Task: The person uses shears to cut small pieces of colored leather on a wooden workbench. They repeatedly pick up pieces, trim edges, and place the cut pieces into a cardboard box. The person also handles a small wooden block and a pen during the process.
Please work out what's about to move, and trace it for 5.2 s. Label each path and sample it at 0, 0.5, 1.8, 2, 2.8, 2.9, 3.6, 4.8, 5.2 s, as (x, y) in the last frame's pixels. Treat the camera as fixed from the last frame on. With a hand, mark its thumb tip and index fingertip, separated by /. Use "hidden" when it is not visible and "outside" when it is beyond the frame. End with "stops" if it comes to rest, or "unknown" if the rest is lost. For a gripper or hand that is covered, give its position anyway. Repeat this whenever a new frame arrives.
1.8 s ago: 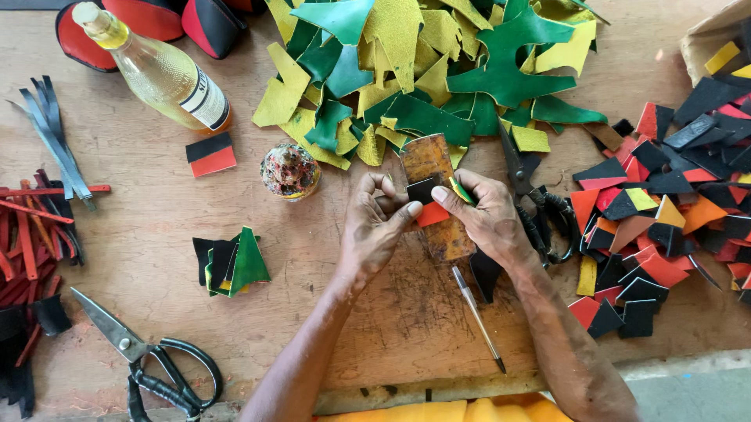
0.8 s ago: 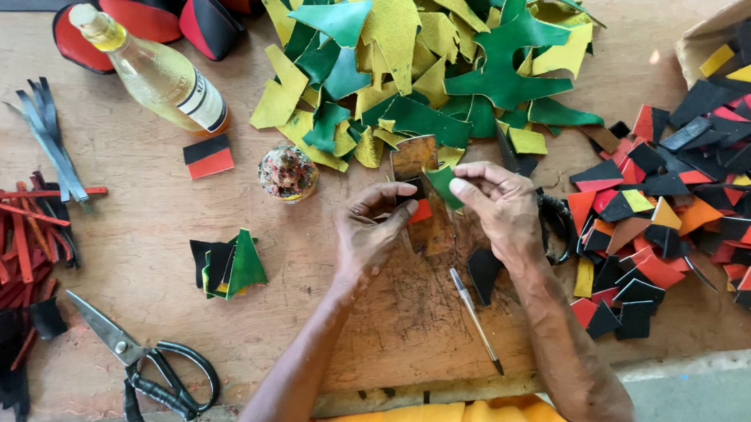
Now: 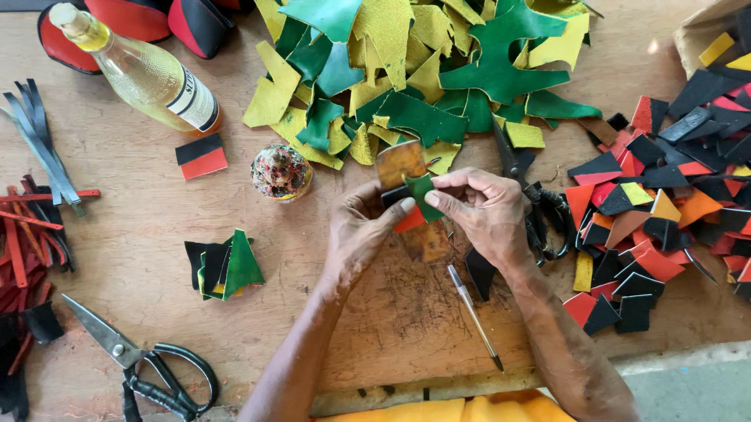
stained wooden block: (413, 202) (394, 186) (426, 200) (433, 189) (437, 188) (436, 188) (425, 197) (401, 190) (402, 193)
black and orange-red leather piece: (402, 209) (392, 202) (424, 215) (429, 206) (429, 203) (429, 204) (422, 214) (400, 204) (401, 207)
notched green leather strip: (425, 197) (408, 182) (425, 185) (435, 179) (439, 177) (438, 176) (431, 185) (404, 176) (407, 181)
left hand: (411, 203)/(406, 184) (394, 189)/(387, 168) (417, 200)/(412, 184) (419, 215)/(420, 195) (411, 210)/(417, 197) (411, 209)/(416, 197) (408, 201)/(409, 192) (389, 186)/(385, 173) (393, 192)/(389, 177)
right hand: (430, 198)/(433, 180) (416, 223)/(436, 165) (434, 198)/(443, 175) (438, 191)/(448, 169) (443, 189)/(454, 168) (443, 190)/(454, 167) (433, 197)/(446, 176) (539, 144)/(517, 138) (536, 144)/(511, 142)

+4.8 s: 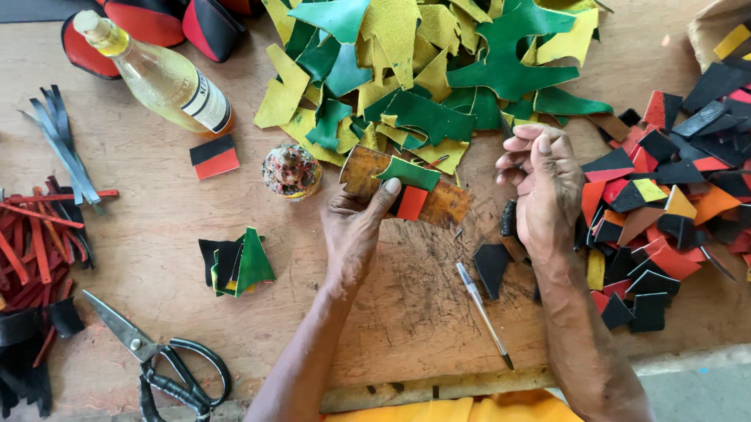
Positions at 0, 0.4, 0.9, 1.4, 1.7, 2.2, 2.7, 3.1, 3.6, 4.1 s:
stained wooden block: (406, 188) (408, 191) (418, 201) (426, 196) stops
black and orange-red leather piece: (406, 202) (407, 205) (415, 217) (406, 213) (397, 221) (388, 233) (314, 261) hidden hidden hidden
notched green leather strip: (410, 173) (413, 178) (424, 190) (430, 208) (435, 204) (406, 226) (327, 258) (270, 255) (264, 251) (295, 241)
left hand: (395, 183)/(391, 171) (399, 190)/(395, 174) (407, 195)/(402, 174) (410, 221)/(385, 171) (395, 213)/(396, 201) (382, 222)/(390, 201) (313, 260)/(302, 237) (275, 268)/(240, 232) (275, 266)/(238, 224) (305, 257)/(267, 222)
right hand: (547, 141)/(524, 135) (543, 141)/(518, 139) (520, 149)/(493, 151) (433, 201)/(442, 185) (440, 193)/(449, 187) (397, 232)/(400, 199) (328, 253)/(317, 234) (282, 244)/(265, 230) (275, 250)/(254, 228) (305, 224)/(328, 179)

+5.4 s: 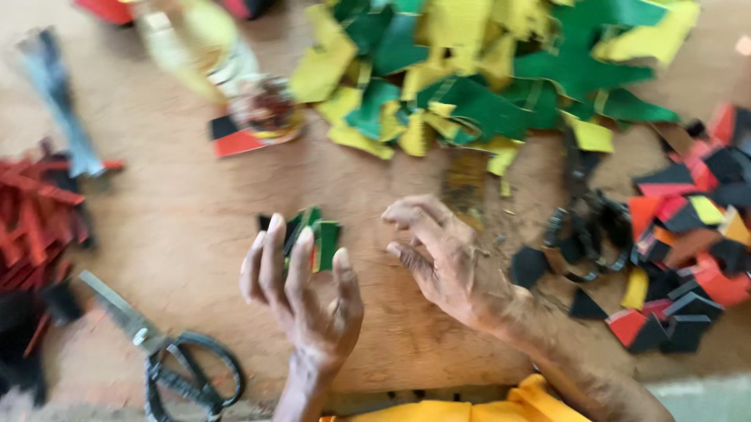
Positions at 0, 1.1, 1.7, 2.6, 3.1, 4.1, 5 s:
crimson and black leather piece: hidden (699, 182) (526, 192) (505, 189) (505, 179) (592, 144) (590, 141)
dark shears with wrapped handles: (581, 205) (581, 205) (581, 205) (581, 205) (600, 210) (576, 250) (577, 248)
left hand: (337, 248)/(304, 234) (633, 273)/(667, 207) (523, 203)/(525, 178) (503, 200)/(491, 176) (504, 208)/(479, 159) (595, 172)/(599, 133) (595, 168)/(593, 133)
right hand: (392, 249)/(387, 215) (689, 199)/(732, 159) (586, 211)/(609, 179) (560, 203)/(559, 181) (606, 242)/(610, 217) (560, 290)/(565, 278) (552, 280)/(559, 272)

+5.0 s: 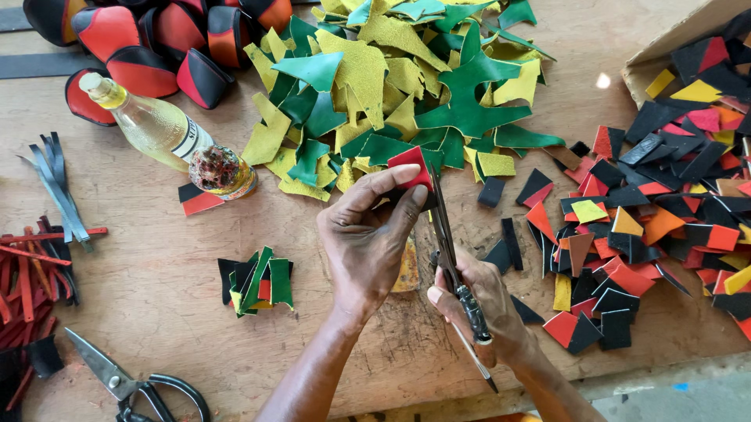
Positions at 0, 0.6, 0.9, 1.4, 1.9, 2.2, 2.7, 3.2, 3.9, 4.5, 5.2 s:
stained wooden block: (405, 263) (405, 263) (405, 263) (405, 263) (405, 263) (405, 263) (405, 263) (405, 263) (405, 263) (373, 201) (386, 212)
crimson and black leather piece: (413, 176) (412, 178) (413, 180) (418, 184) (423, 187) (421, 187) (422, 189) (417, 199) (410, 234) (422, 208) (393, 225)
dark shears with wrapped handles: (454, 264) (452, 267) (453, 267) (454, 266) (454, 267) (454, 268) (453, 266) (487, 240) (502, 233) stops
left hand: (421, 194)/(414, 170) (421, 197)/(415, 173) (422, 198)/(417, 175) (427, 202)/(422, 180) (432, 207)/(429, 181) (430, 205)/(428, 180) (433, 207)/(428, 182) (419, 209)/(407, 177) (403, 238)/(399, 217) (370, 215)/(355, 211) (387, 229)/(388, 205)
right hand: (429, 291)/(442, 286) (431, 284)/(443, 285) (434, 285)/(442, 286) (432, 291)/(445, 287) (431, 282)/(444, 286) (432, 295)/(440, 283) (435, 283)/(448, 285) (476, 257)/(501, 254) (410, 247)/(414, 225) (426, 222)/(421, 205) (404, 255)/(404, 200)

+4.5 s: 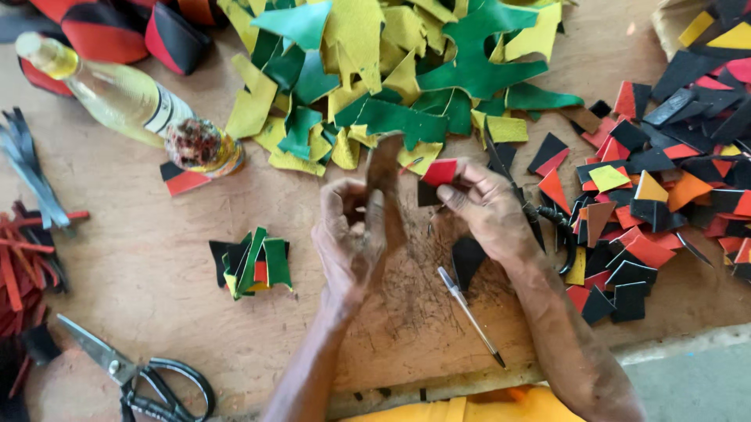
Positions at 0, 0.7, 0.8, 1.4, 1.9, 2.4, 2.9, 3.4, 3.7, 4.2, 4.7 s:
stained wooden block: (386, 191) (400, 199) (409, 201) (412, 204) (406, 207) (396, 201) (406, 204) (406, 204) (409, 207) (407, 208) (407, 219)
crimson and black leather piece: (437, 182) (404, 201) (410, 206) (408, 210) (405, 210) (398, 202) (407, 205) (407, 206) (408, 207) (408, 208) (403, 218)
left hand: (379, 192)/(362, 188) (398, 206)/(398, 179) (404, 211)/(402, 185) (361, 189)/(402, 186) (364, 190)/(400, 187) (399, 209)/(401, 186) (404, 213)/(402, 188) (404, 215)/(399, 190) (403, 215)/(401, 192) (405, 214)/(403, 190) (408, 217)/(405, 206)
right hand: (440, 197)/(435, 178) (417, 235)/(417, 175) (415, 239)/(409, 179) (408, 243)/(408, 183) (404, 243)/(406, 182) (431, 203)/(427, 168) (424, 208)/(427, 192) (427, 206)/(426, 193) (431, 202)/(425, 193) (423, 211)/(424, 196) (417, 219)/(418, 207)

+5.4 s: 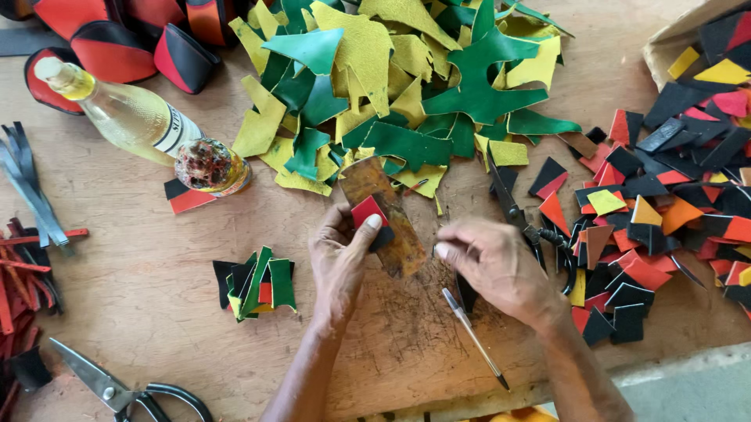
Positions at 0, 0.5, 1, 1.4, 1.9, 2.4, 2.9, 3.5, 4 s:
stained wooden block: (383, 217) (401, 221) (402, 225) (396, 222) (398, 223) (399, 224) (386, 225) (390, 227) (395, 225)
crimson and black leather piece: (372, 223) (390, 226) (389, 228) (383, 226) (387, 226) (388, 228) (371, 224) (375, 225) (381, 226)
green leather square with yellow back: (508, 154) (504, 152) (471, 172) (417, 211) (419, 216) (414, 219) (400, 221) (403, 222) (408, 218)
left hand: (375, 218)/(369, 207) (392, 225)/(390, 212) (392, 226)/(388, 212) (387, 222)/(382, 208) (393, 225)/(388, 203) (394, 225)/(391, 206) (388, 226)/(378, 209) (391, 227)/(381, 214) (394, 228)/(386, 208)
right hand: (441, 248)/(444, 233) (520, 169)/(512, 140) (477, 170)/(491, 164) (426, 222)/(426, 194) (427, 210)/(435, 188) (423, 212)/(431, 196) (452, 188)/(435, 187) (420, 219)/(417, 202) (421, 218)/(422, 200)

